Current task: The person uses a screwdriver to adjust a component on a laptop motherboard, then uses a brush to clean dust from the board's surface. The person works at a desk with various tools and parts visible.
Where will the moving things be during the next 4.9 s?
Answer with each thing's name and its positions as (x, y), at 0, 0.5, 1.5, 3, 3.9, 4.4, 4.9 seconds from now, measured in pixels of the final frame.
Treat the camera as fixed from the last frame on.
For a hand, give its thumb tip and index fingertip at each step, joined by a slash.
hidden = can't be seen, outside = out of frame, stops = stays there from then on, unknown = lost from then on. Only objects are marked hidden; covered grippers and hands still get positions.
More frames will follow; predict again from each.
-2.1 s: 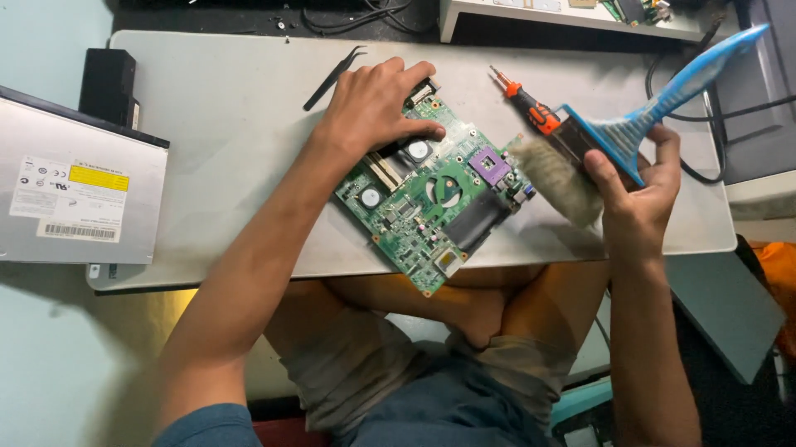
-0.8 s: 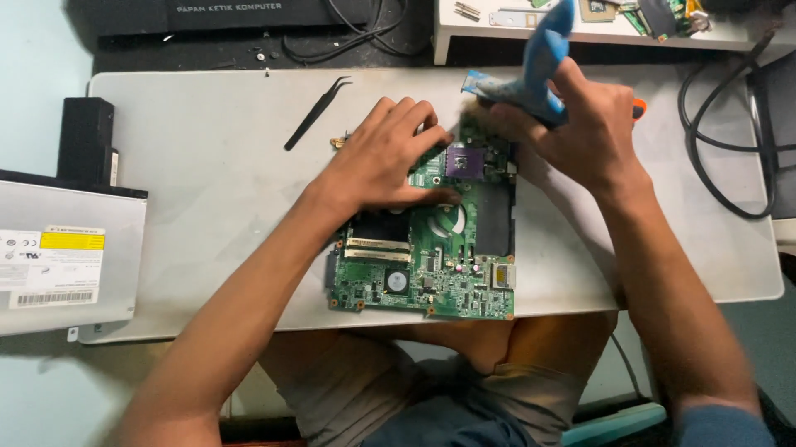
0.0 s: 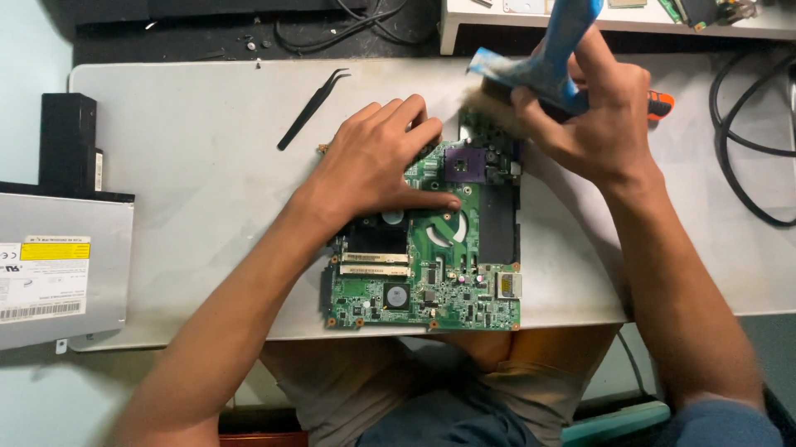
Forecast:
blue-handled paintbrush: (537, 72) (550, 101) (551, 90) (544, 120) (540, 81) (497, 93) (527, 86)
left hand: (457, 210)/(431, 140) (457, 206)/(427, 141) (454, 207)/(424, 144) (458, 206)/(427, 141) (450, 216)/(450, 131) (449, 232)/(455, 132) (461, 218)/(446, 127)
right hand: (521, 89)/(543, 58) (516, 117)/(501, 71) (529, 91)/(514, 96) (517, 131)/(498, 139) (504, 90)/(505, 99) (467, 130)/(469, 100) (506, 98)/(507, 94)

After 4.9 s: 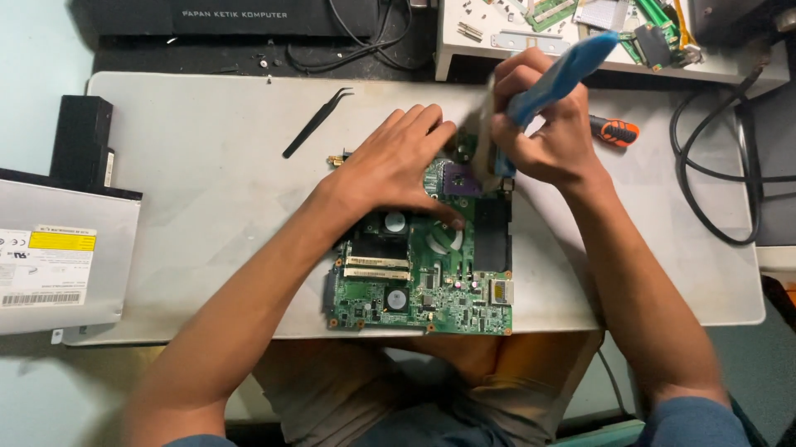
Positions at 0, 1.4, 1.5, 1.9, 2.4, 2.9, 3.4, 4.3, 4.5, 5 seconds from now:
blue-handled paintbrush: (522, 109) (523, 106) (526, 109) (510, 117) (505, 115) (504, 122) (503, 131) (533, 114) (501, 140) (525, 120)
left hand: (459, 230)/(447, 145) (464, 229)/(442, 161) (461, 227)/(449, 157) (459, 229)/(447, 154) (459, 227)/(450, 152) (433, 214)/(432, 163) (437, 215)/(431, 162) (436, 215)/(433, 164) (435, 214)/(426, 163) (435, 213)/(436, 162)
right hand: (504, 119)/(505, 115) (508, 108)/(511, 100) (508, 110)/(512, 105) (479, 128)/(480, 123) (471, 114)/(481, 117) (468, 108)/(488, 113) (470, 139)/(474, 139) (521, 124)/(512, 121) (473, 153)/(470, 152) (517, 123)/(504, 124)

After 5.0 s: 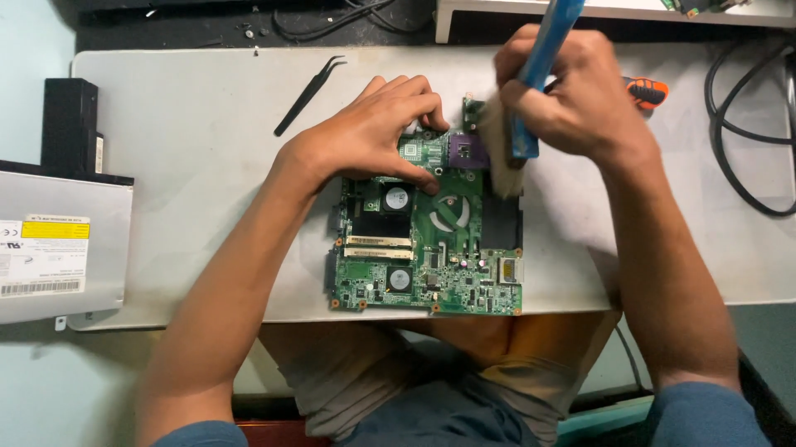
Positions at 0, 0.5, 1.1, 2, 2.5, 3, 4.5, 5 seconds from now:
blue-handled paintbrush: (529, 87) (540, 79) (498, 97) (493, 94) (495, 96) (469, 111) (490, 99) (480, 99)
left hand: (434, 193)/(433, 138) (434, 189)/(435, 135) (432, 185)/(426, 126) (432, 189)/(428, 124) (421, 186)/(432, 109) (399, 172)/(400, 132) (399, 173)/(393, 142) (395, 170)/(389, 140)
right hand: (519, 91)/(505, 93) (539, 63)/(535, 65) (465, 99)/(458, 102) (454, 85)/(467, 89) (438, 84)/(470, 82) (425, 122)/(440, 112) (453, 77)/(471, 86) (436, 84)/(461, 88)

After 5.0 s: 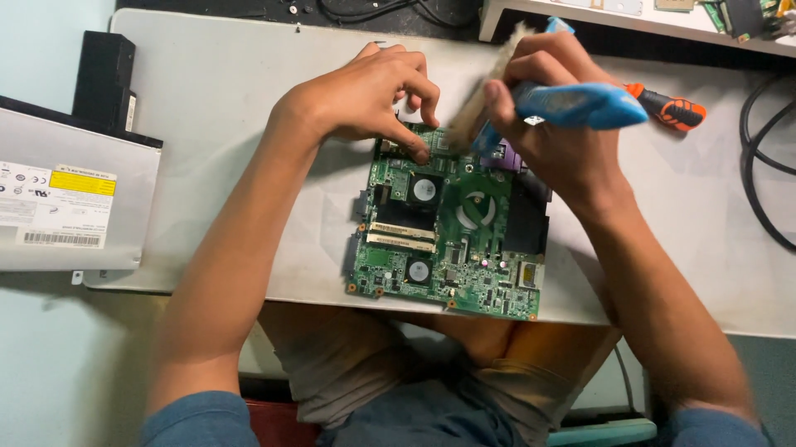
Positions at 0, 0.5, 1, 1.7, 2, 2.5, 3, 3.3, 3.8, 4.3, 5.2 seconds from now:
blue-handled paintbrush: (529, 102) (518, 114) (521, 107) (495, 105) (488, 127) (452, 115) (464, 98) (458, 105) (447, 103) (432, 115) (442, 132)
left hand: (426, 165)/(423, 134) (425, 166)/(423, 133) (432, 170)/(418, 131) (394, 150)/(398, 125) (393, 149)/(398, 124) (377, 128)/(399, 124) (392, 152)/(396, 129) (389, 154)/(404, 119) (378, 123)/(409, 104) (372, 125)/(396, 114) (368, 127)/(384, 121)
right hand: (486, 82)/(510, 89) (478, 107)/(488, 108) (487, 122)/(505, 53) (454, 132)/(513, 111) (453, 172)/(459, 138) (434, 169)/(449, 114) (452, 130)/(468, 93) (438, 148)/(452, 93) (433, 142)/(447, 92) (428, 142)/(431, 101) (432, 173)/(424, 127)

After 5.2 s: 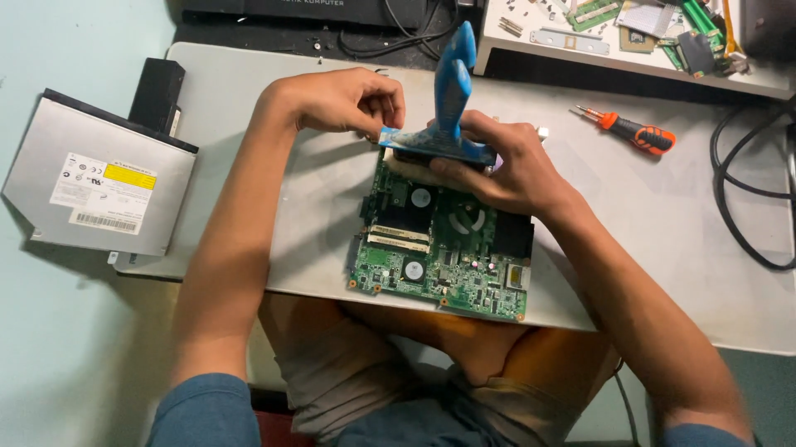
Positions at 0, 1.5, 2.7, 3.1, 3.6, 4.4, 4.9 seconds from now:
blue-handled paintbrush: (445, 133) (434, 139) (447, 121) (460, 106) (442, 132) (453, 110) (442, 125)
left hand: (382, 136)/(396, 131) (396, 138)/(416, 124) (389, 134)/(413, 114) (391, 133)/(416, 123) (380, 128)/(414, 126) (386, 129)/(404, 120) (388, 136)/(418, 117)
right hand: (436, 168)/(430, 129) (428, 181)/(422, 149) (444, 148)/(446, 112) (457, 132)/(459, 93) (437, 162)/(442, 130) (449, 134)/(460, 109) (446, 147)/(452, 121)

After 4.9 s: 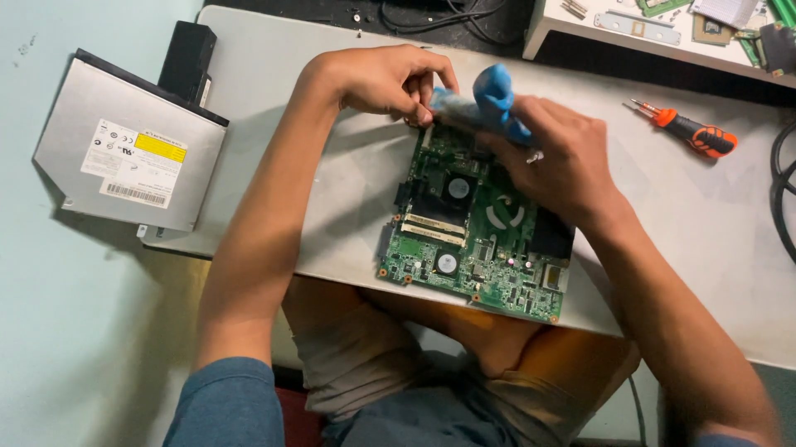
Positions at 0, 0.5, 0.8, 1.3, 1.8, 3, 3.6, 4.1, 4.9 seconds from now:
blue-handled paintbrush: (485, 112) (493, 110) (497, 103) (466, 121) (476, 136) (487, 108) (475, 127) (481, 119) (479, 112)
left hand: (422, 119)/(455, 100) (426, 123)/(456, 100) (425, 122)/(456, 101) (402, 108)/(453, 104) (425, 117)/(452, 104) (423, 124)/(446, 105) (433, 132)/(451, 106) (430, 121)/(448, 104) (432, 128)/(441, 110)
right hand: (486, 135)/(498, 108) (483, 143)/(495, 116) (484, 138)/(489, 99) (463, 143)/(470, 117) (467, 177)/(463, 147) (477, 144)/(486, 113) (470, 159)/(468, 135) (470, 154)/(473, 123) (472, 149)/(473, 119)

